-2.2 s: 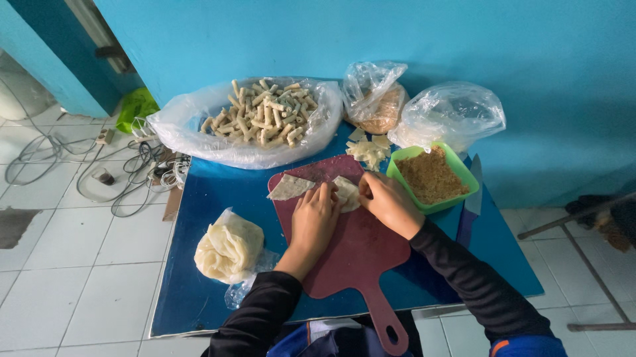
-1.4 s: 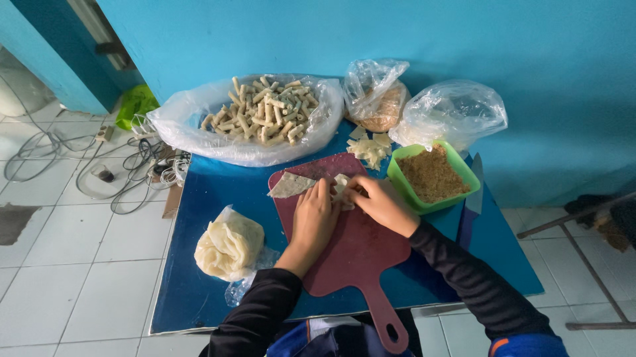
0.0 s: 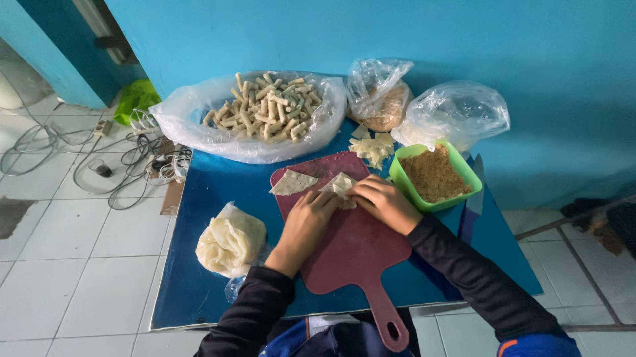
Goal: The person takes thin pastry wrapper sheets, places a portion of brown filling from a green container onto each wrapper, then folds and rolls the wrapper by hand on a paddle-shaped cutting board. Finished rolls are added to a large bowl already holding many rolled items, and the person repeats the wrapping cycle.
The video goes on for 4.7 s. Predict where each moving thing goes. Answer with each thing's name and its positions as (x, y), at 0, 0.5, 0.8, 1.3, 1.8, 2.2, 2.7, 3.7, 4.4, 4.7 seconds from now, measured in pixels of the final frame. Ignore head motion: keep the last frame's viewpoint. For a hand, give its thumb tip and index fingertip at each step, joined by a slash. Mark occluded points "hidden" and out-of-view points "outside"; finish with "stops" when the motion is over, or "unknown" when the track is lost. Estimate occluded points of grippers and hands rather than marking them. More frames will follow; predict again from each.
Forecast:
pastry wrapper: (340, 186) (342, 185) (342, 184) (341, 181) (342, 183) (342, 181) (341, 180) (342, 179) (337, 172) (342, 171)
left hand: (330, 213)/(340, 200) (331, 211)/(338, 199) (336, 204)/(338, 197) (339, 193)/(334, 186) (334, 199)/(337, 194) (339, 196)/(335, 192) (336, 192)/(338, 186) (329, 191)/(335, 173) (332, 196)/(336, 182) (332, 199)/(337, 189)
right hand: (357, 201)/(351, 192) (361, 204)/(351, 198) (355, 207)/(354, 197) (349, 194)/(349, 189) (354, 198)/(350, 190) (353, 195)/(351, 188) (354, 193)/(351, 186) (357, 192)/(348, 180) (348, 179)/(343, 165) (349, 170)/(349, 166)

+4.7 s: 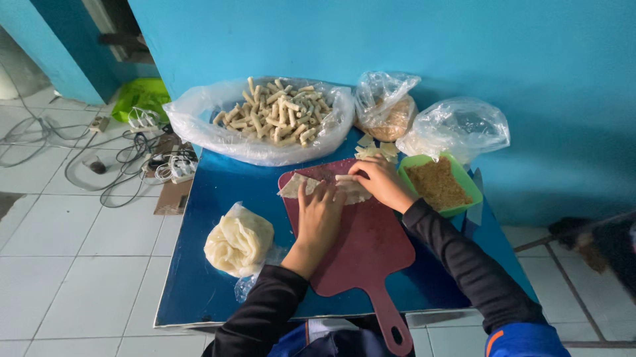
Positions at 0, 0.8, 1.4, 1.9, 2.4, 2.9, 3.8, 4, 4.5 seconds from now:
pastry wrapper: (347, 178) (346, 169) (360, 159) (354, 164) (343, 180) (337, 185) (330, 184) (338, 181) hidden
pastry wrapper: (355, 193) (341, 201) (355, 185) (359, 224) (353, 227) (353, 227) (353, 227) (353, 227) (361, 227)
left hand: (336, 204)/(341, 195) (343, 192)/(335, 183) (349, 200)/(347, 193) (339, 225)/(343, 223) (331, 197)/(337, 176) (329, 193)/(327, 186) (324, 196)/(319, 170) (305, 196)/(305, 168) (353, 238)/(351, 224)
right hand: (353, 177)/(354, 173) (358, 159)/(354, 161) (374, 150)/(370, 151) (365, 157)/(362, 159) (355, 171)/(349, 174) (346, 187)/(339, 182) (346, 183)/(341, 178) (341, 173)/(340, 173) (429, 161)/(415, 152)

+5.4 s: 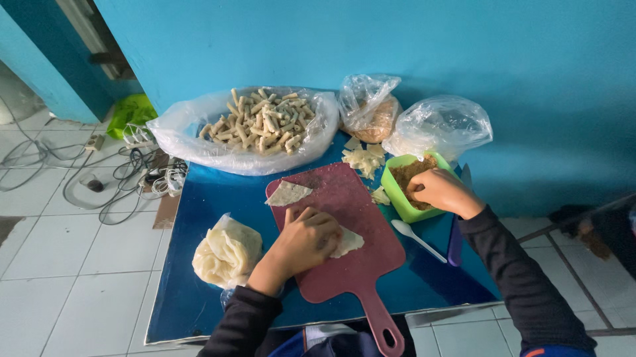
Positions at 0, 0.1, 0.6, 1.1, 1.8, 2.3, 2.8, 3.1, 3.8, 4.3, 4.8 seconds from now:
left hand: (335, 242)/(337, 237) (337, 243)/(339, 235) (323, 247)/(310, 239) (329, 251)/(319, 243) (329, 244)/(320, 237) (331, 244)/(321, 235) (331, 245)/(328, 237) (337, 246)/(332, 238) (340, 248)/(333, 236) (340, 246)/(330, 240) (340, 247)/(327, 242)
right hand: (414, 194)/(410, 189) (414, 193)/(411, 189) (409, 178)/(410, 176) (340, 243)/(339, 234) (345, 247)/(341, 241) (347, 245)/(346, 237) (362, 238)/(366, 231) (358, 239)/(365, 231) (350, 244)/(345, 227) (354, 248)/(346, 239) (359, 251)/(346, 242)

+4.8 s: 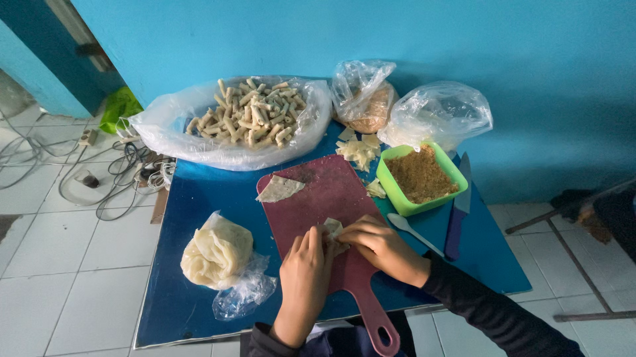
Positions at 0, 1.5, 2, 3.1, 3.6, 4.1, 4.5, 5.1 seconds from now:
pastry wrapper: (334, 235) (331, 230) (331, 231) (330, 228) (332, 226) (330, 222) (328, 217) (325, 210)
left hand: (334, 243)/(321, 238) (324, 239)/(319, 236) (328, 241)/(324, 234) (324, 239)/(323, 228) (328, 239)/(327, 231) (325, 238)/(324, 216) (321, 233)/(319, 210) (298, 212)/(294, 193)
right hand: (354, 246)/(340, 237) (342, 244)/(337, 238) (340, 240)/(342, 233) (344, 235)/(339, 225) (342, 238)/(340, 229) (343, 234)/(334, 220) (344, 231)/(328, 211) (337, 216)/(325, 197)

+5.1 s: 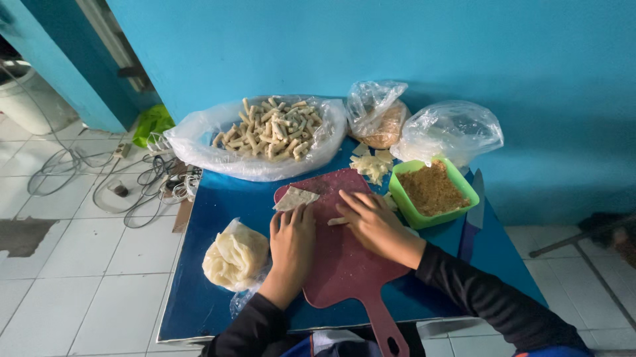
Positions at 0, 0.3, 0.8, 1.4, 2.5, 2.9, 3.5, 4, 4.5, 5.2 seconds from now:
pastry wrapper: (338, 221) (339, 220) (338, 218) (353, 286) (346, 233) (326, 217) (335, 225) (338, 229) stops
pastry wrapper: (295, 198) (297, 197) (301, 195) (303, 196) (310, 209) stops
white plastic spoon: (420, 239) (420, 239) (420, 239) (420, 239) (415, 238) (414, 237) (381, 233) (368, 227) (374, 225) (378, 227)
left hand: (312, 223)/(309, 204) (304, 218)/(306, 208) (300, 209)/(299, 197) (300, 206)/(298, 202) (350, 243)/(349, 226) (328, 225)/(328, 212) (333, 232)/(333, 219) (335, 236)/(339, 225) stops
right hand: (350, 227)/(338, 208) (349, 222)/(348, 213) (345, 221)/(346, 213) (367, 292)/(364, 278) (358, 237)/(355, 229) (418, 247)/(422, 238) (391, 244)/(392, 236) (372, 231)/(369, 226) (385, 230)/(381, 223) (383, 231)/(380, 225)

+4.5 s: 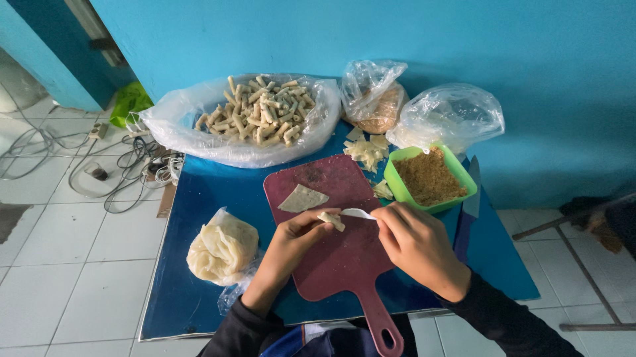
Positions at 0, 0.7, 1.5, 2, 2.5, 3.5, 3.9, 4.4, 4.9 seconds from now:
pastry wrapper: (332, 220) (331, 221) (330, 223) (328, 225) (323, 226) (318, 153) hidden hidden hidden
pastry wrapper: (302, 198) (302, 198) (302, 198) (302, 198) (302, 198) (307, 196) (307, 196) (314, 198) (327, 223)
white plastic spoon: (370, 216) (374, 217) (368, 216) (410, 215) (420, 225) (422, 235) stops
left hand: (328, 227)/(336, 214) (329, 230)/(333, 215) (329, 232)/(340, 217) (325, 230)/(334, 223) (326, 228)/(326, 231) (314, 217)/(307, 210) (307, 217)/(306, 209) (302, 211)/(304, 199) (314, 236)/(318, 227)
right hand: (381, 221)/(378, 214) (379, 222)/(376, 215) (376, 220)/(374, 212) (415, 221)/(414, 212) (430, 236)/(430, 225) (335, 149)/(330, 141) (414, 167)/(415, 169) (419, 193)/(416, 188) (420, 192)/(417, 188)

